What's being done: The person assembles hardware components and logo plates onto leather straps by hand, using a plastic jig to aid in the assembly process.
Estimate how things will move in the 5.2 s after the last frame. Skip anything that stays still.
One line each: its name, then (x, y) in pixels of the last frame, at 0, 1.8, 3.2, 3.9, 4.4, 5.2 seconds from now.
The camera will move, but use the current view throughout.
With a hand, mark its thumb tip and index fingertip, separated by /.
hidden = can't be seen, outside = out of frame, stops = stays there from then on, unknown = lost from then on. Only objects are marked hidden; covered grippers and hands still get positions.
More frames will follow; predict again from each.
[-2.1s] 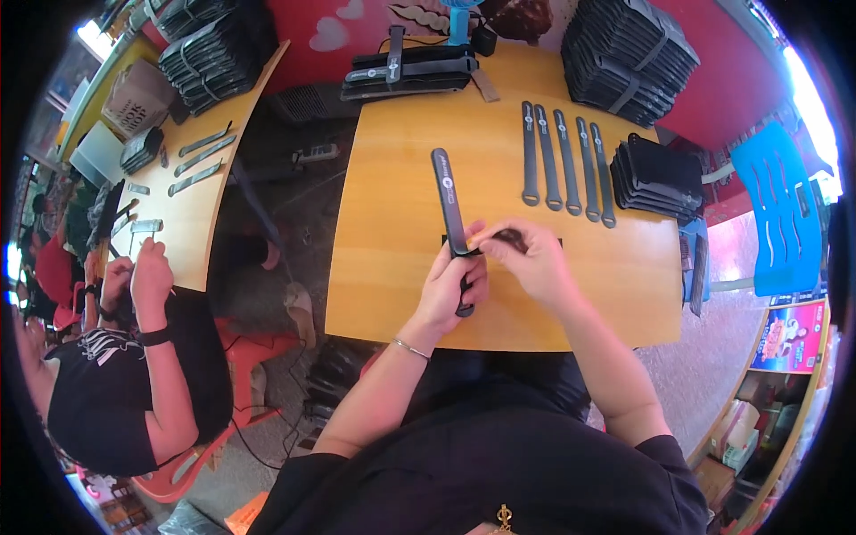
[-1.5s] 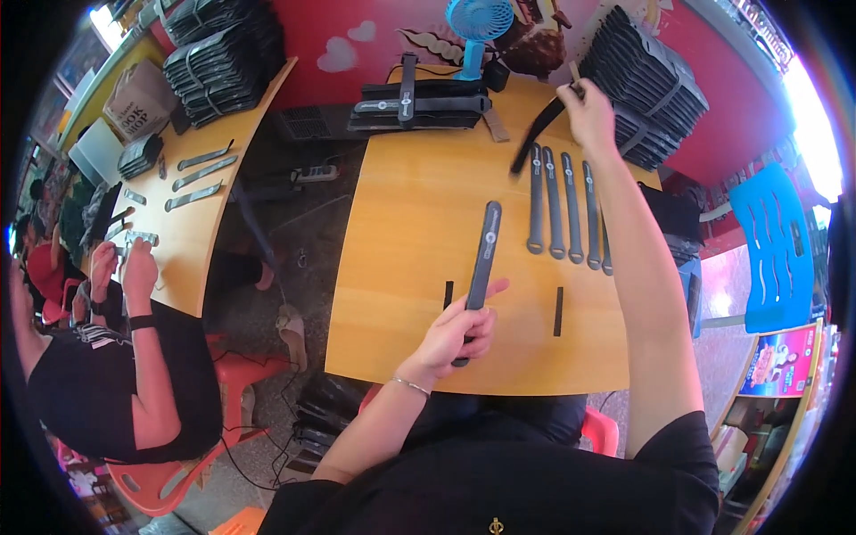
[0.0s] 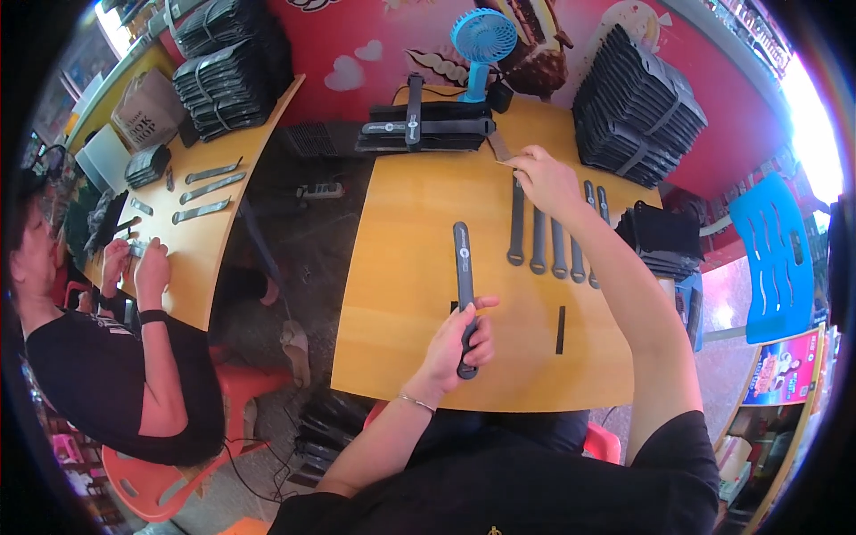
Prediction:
gray logo strap with buckle: hidden (444, 298) (425, 320) (426, 317) (434, 300) (453, 284)
bunch of gray logo straps: (465, 292) (446, 298) (426, 318) (427, 315) (435, 298) (453, 282)
thin wooden stick: (506, 163) (520, 337) (517, 336) (504, 324) (499, 325) (515, 339)
left hand: (473, 302)/(498, 298) (497, 321)/(498, 307) (500, 325)/(489, 312) (495, 321)/(478, 302) (487, 314)/(472, 303) (509, 332)/(510, 326)
right hand: (522, 171)/(516, 162) (522, 350)/(524, 330) (534, 347)/(527, 326) (514, 335)/(519, 312) (516, 341)/(513, 324) (519, 342)/(513, 334)

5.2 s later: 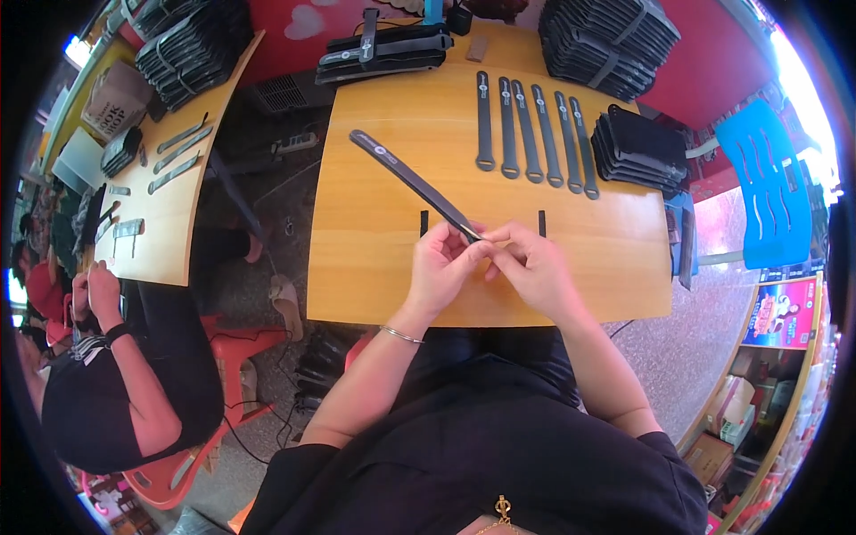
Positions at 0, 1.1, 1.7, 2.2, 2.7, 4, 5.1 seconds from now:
gray logo strap with buckle: (417, 186) (434, 159) (451, 162) (495, 80) (479, 32) (457, 104) (457, 104)
gray logo strap with buckle: hidden hidden hidden (470, 177) (431, 174) (389, 188) (381, 235)
bunch of gray logo straps: (420, 189) (440, 176) (451, 184) (468, 186) (432, 179) (392, 190) (384, 235)
thin wooden stick: (492, 243) (470, 231) (475, 221) (519, 20) (511, 4) (486, 227) (481, 235)
left hand: (486, 237)/(486, 231) (465, 225)/(464, 199) (457, 219)/(470, 212) (461, 223)/(482, 211) (427, 219)/(456, 204) (453, 217)/(445, 193) (463, 225)/(449, 212)
right hand: (497, 246)/(489, 238) (507, 230)/(498, 219) (465, 227)/(458, 199) (501, 44)/(510, 53) (503, 19)/(511, 17) (510, 236)/(495, 214) (504, 254)/(490, 228)

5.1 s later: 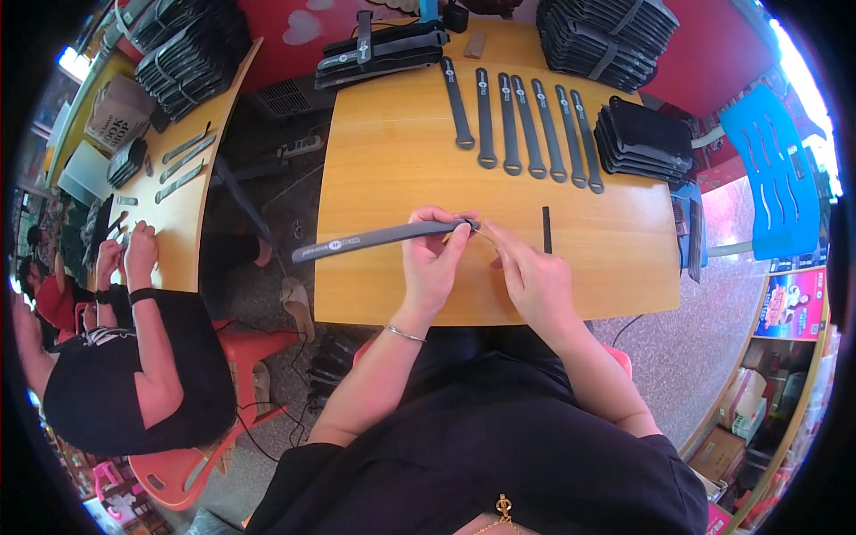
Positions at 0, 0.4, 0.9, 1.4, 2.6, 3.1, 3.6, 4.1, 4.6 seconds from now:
gray logo strap with buckle: (385, 237) (384, 240) (383, 230) (382, 232) (390, 251) (392, 265) (399, 258) (390, 210) (432, 188)
bunch of gray logo straps: (388, 237) (386, 240) (386, 231) (385, 232) (393, 251) (395, 265) (400, 258) (393, 212) (435, 191)
thin wooden stick: (484, 234) (482, 232) (484, 232) (485, 232) (475, 227) (470, 224) (474, 226) (469, 226) (497, 244)
left hand: (466, 224)/(452, 212) (464, 223)/(449, 213) (461, 221)/(447, 214) (464, 221)/(460, 215) (471, 224)/(455, 220) (472, 223)/(474, 230) (467, 224)/(475, 232) (478, 228)/(479, 235) (492, 243)/(489, 253)
right hand: (508, 252)/(493, 226) (508, 247)/(492, 223) (511, 241)/(491, 220) (501, 240)/(491, 227) (492, 236)/(490, 221) (493, 239)/(488, 216) (491, 226)/(482, 206) (497, 241)/(484, 224) (508, 248)/(501, 248)

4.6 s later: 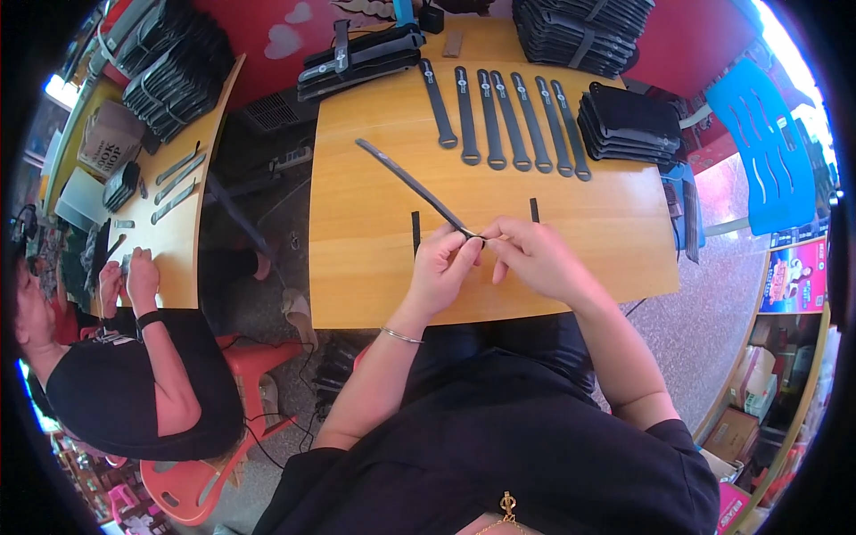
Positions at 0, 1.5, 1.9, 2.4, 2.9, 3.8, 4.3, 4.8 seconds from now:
gray logo strap with buckle: (419, 189) (441, 175) (470, 185) (541, 10) (393, 134) (396, 121) stops
bunch of gray logo straps: (421, 191) (443, 185) (456, 170) (531, 237) (487, 231) (489, 201) stops
thin wooden stick: (487, 239) (478, 210) (537, 121) (590, 40) (416, 155) (432, 131) (437, 119) (443, 129)
left hand: (482, 239)/(480, 250) (457, 225)/(469, 222) (465, 226)/(486, 234) (486, 255)/(483, 273) (461, 258)/(462, 276) (451, 247)/(459, 268) stops
right hand: (498, 242)/(491, 244) (497, 239)/(481, 201) (483, 161)/(480, 155) outside (432, 143)/(412, 139) (449, 127)/(444, 120) (455, 118)/(449, 112) (458, 132)/(452, 121)

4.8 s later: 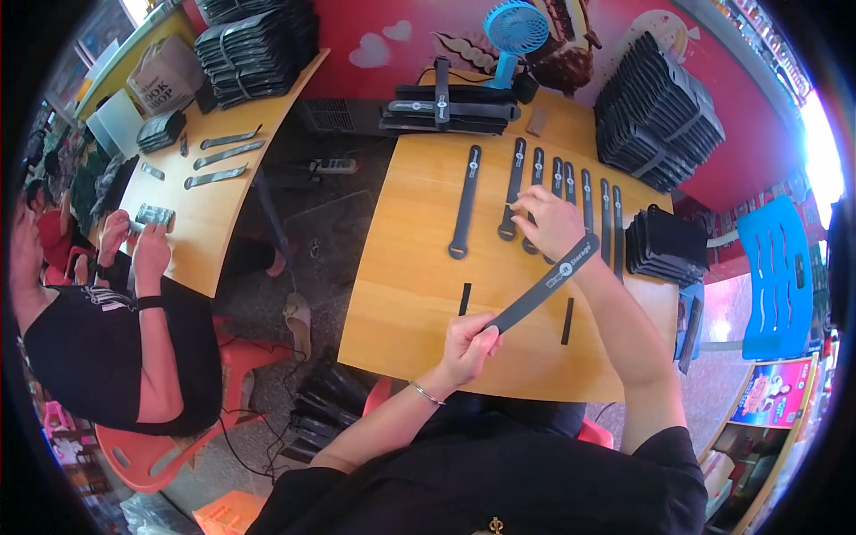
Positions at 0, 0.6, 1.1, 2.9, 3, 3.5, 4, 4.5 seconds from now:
bunch of gray logo straps: (538, 293) (514, 264) (482, 242) (443, 300) (443, 299) (439, 312) (450, 347) (452, 329)
thin wooden stick: (511, 207) (494, 192) (540, 312) (532, 334) (532, 332) (530, 327) (535, 334) (525, 321)
left hand: (497, 324)/(500, 342) (491, 312)/(510, 317) (501, 297)/(517, 283) (510, 309)/(504, 306) (512, 313)/(511, 309) (517, 319)/(520, 314) (527, 330)/(521, 315) (520, 319)/(517, 324)
right hand: (524, 215)/(521, 202) (508, 209)/(505, 190) (546, 322)/(543, 304) (540, 345)/(537, 319) stops

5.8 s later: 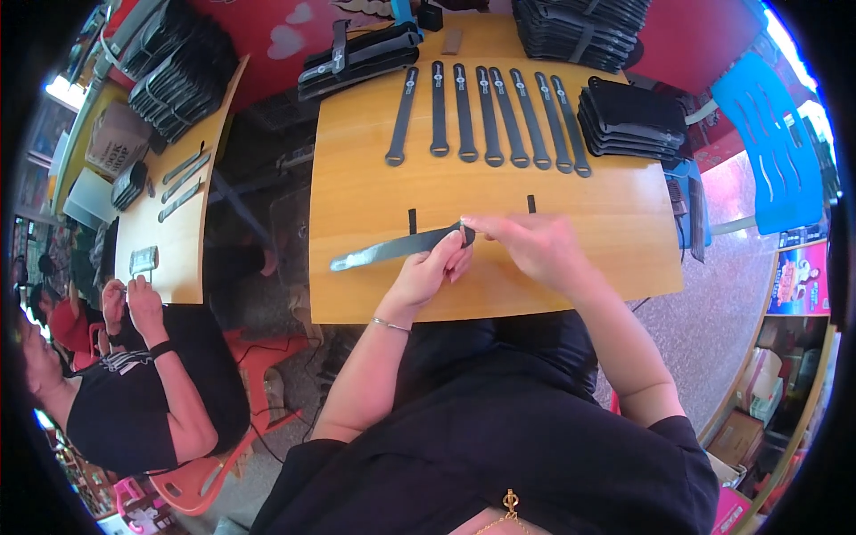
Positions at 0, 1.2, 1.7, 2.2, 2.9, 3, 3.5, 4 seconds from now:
bunch of gray logo straps: (403, 246) (409, 212) (405, 228) (417, 222) (426, 224) (421, 223) stops
thin wooden stick: (465, 229) (483, 247) (472, 234) (473, 242) (506, 259) (560, 220) (636, 188) (635, 191)
left hand: (462, 225)/(452, 258) (479, 247)/(480, 253) (477, 244)/(478, 263) (474, 249)/(472, 252) (487, 257)/(484, 263) (486, 255)/(484, 262) stops
right hand: (511, 230)/(483, 218) (496, 251)/(484, 241) (497, 229)/(486, 224) (497, 238)/(486, 230) (529, 249)/(518, 242) (572, 224)/(564, 217) (612, 196)/(608, 185) (569, 188)/(557, 177)

